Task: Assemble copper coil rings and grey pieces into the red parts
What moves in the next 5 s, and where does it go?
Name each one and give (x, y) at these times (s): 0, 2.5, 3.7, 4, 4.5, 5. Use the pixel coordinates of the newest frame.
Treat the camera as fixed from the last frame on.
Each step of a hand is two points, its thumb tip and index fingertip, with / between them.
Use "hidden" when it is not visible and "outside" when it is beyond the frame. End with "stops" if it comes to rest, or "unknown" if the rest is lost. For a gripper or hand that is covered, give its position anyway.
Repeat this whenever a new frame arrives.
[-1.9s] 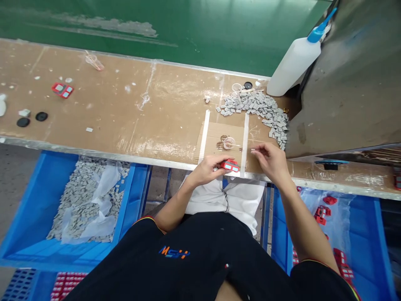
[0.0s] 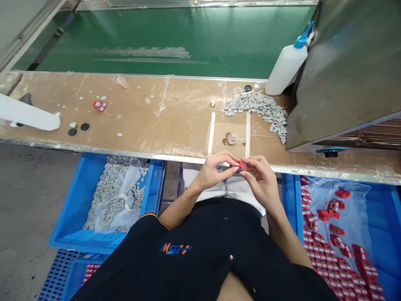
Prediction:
thin wooden glue stick: (237, 139) (237, 139) (242, 136) (244, 146) stops
left hand: (239, 169)/(238, 169) (259, 176)/(261, 173) (236, 155)/(237, 150) stops

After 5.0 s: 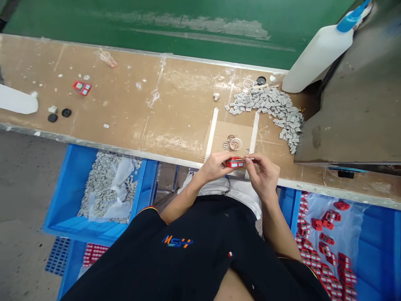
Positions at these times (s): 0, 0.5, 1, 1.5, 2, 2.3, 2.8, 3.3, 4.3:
thin wooden glue stick: (246, 158) (240, 142) stops
small grey plastic piece: hidden hidden hidden (254, 116) (266, 130) (240, 164) (237, 164) (235, 170) hidden
left hand: (236, 166)/(240, 159) (234, 166)/(239, 158) (234, 167)/(238, 154) (236, 167)/(239, 155) (235, 170)/(237, 157) (235, 172)/(237, 164) (236, 174)/(234, 167) (236, 174)/(234, 168) (233, 171)/(231, 171)
right hand: (246, 159)/(244, 159) (242, 142)/(239, 142) (242, 110)/(238, 108) (254, 125)/(249, 129) (263, 134)/(262, 132) (240, 165)/(239, 167) (239, 164)/(239, 170) (237, 171)/(236, 173) (231, 171)/(233, 167)

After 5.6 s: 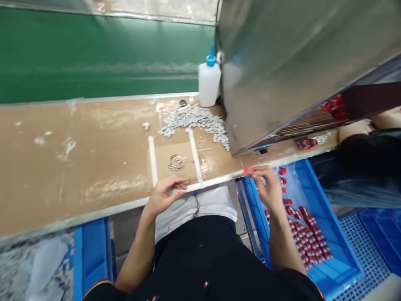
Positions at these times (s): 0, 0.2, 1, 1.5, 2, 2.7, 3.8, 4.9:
red toy car shell: (249, 171) (297, 144) (292, 147) (288, 149) stops
red toy car shell: hidden hidden hidden (202, 204) (178, 182) (174, 182) (178, 181) (178, 180)
thin wooden glue stick: (185, 161) (185, 161) (185, 161) (185, 161) (184, 157) (184, 162) (187, 172) (184, 160)
left hand: (185, 189)/(188, 180) (187, 187)/(186, 181) (188, 186)/(186, 187) (201, 207)/(210, 196) (182, 188)/(180, 178) (179, 187)/(180, 179) (182, 184)/(181, 177) (179, 183)/(181, 176)
right hand: (254, 172)/(251, 175) (298, 148)/(296, 148) (289, 101)/(294, 109) (206, 210)/(198, 202) (182, 162)/(182, 157) (179, 164)/(177, 167) (185, 173)/(183, 174) (185, 159)/(184, 161)

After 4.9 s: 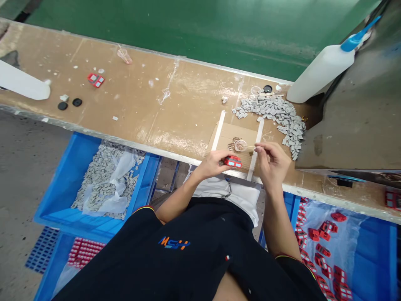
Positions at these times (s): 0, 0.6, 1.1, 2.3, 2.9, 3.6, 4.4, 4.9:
red toy car shell: (233, 161) (232, 162) (230, 163) (230, 169) (229, 168) (248, 202) (250, 190) (257, 185)
small grey plastic piece: hidden (258, 119) (255, 128) (235, 165) (233, 169) (251, 197) (247, 185) (253, 184)
left hand: (233, 165)/(237, 160) (235, 166)/(236, 159) (233, 168)/(236, 159) (233, 173)/(236, 167) (233, 171)/(233, 166) (244, 199)/(244, 200) (248, 195)/(248, 187) (257, 192)/(254, 183)
right hand: (258, 146)/(252, 148) (258, 124)/(256, 121) (253, 129)/(254, 126) (238, 165)/(237, 170) (234, 168)/(233, 169) (243, 199)/(246, 189) (253, 192)/(250, 190) (258, 187)/(257, 191)

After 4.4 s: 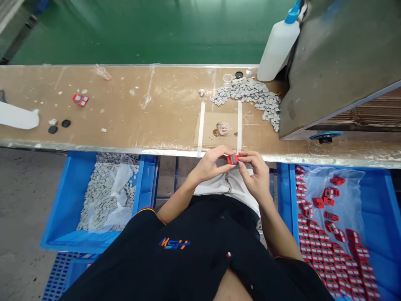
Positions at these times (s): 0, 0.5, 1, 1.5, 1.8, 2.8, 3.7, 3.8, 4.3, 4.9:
red toy car shell: (234, 159) (241, 155) (326, 158) (384, 144) outside hidden hidden hidden hidden hidden
thin wooden glue stick: (227, 130) (227, 130) (227, 130) (227, 130) (227, 130) (228, 129) (230, 138) (229, 140) (227, 141) (225, 122)
small grey plastic piece: (234, 159) (241, 158) (316, 163) hidden hidden hidden hidden hidden hidden hidden
left hand: (236, 167)/(235, 160) (244, 163)/(242, 157) (294, 176)/(303, 157) (245, 145)/(245, 150) (242, 153)/(243, 158) (223, 148)/(222, 142) (222, 148)/(223, 145) (222, 149)/(223, 145) (223, 149)/(223, 146) (221, 149)/(223, 140)
right hand: (239, 163)/(237, 162) (245, 159)/(245, 163) (327, 167)/(320, 167) outside (338, 86)/(345, 80) (228, 131)/(227, 128) (234, 136)/(232, 136) (231, 138)/(229, 138) (228, 138)/(225, 141) (226, 119)/(224, 123)

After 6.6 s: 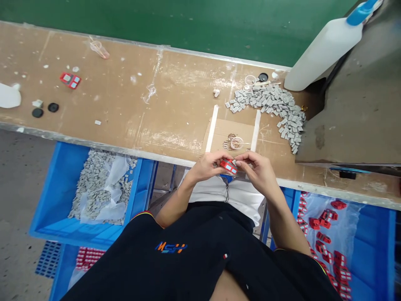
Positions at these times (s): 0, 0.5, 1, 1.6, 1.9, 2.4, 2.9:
red toy car shell: (229, 166) (227, 167) (228, 164) (235, 163) (233, 164) (234, 164) (239, 164)
right hand: (236, 161)/(234, 163) (236, 165)/(233, 172) (233, 167)/(234, 160) (229, 169)/(238, 152) (226, 170)/(230, 158) (227, 171)/(229, 162) (243, 169)/(244, 161)

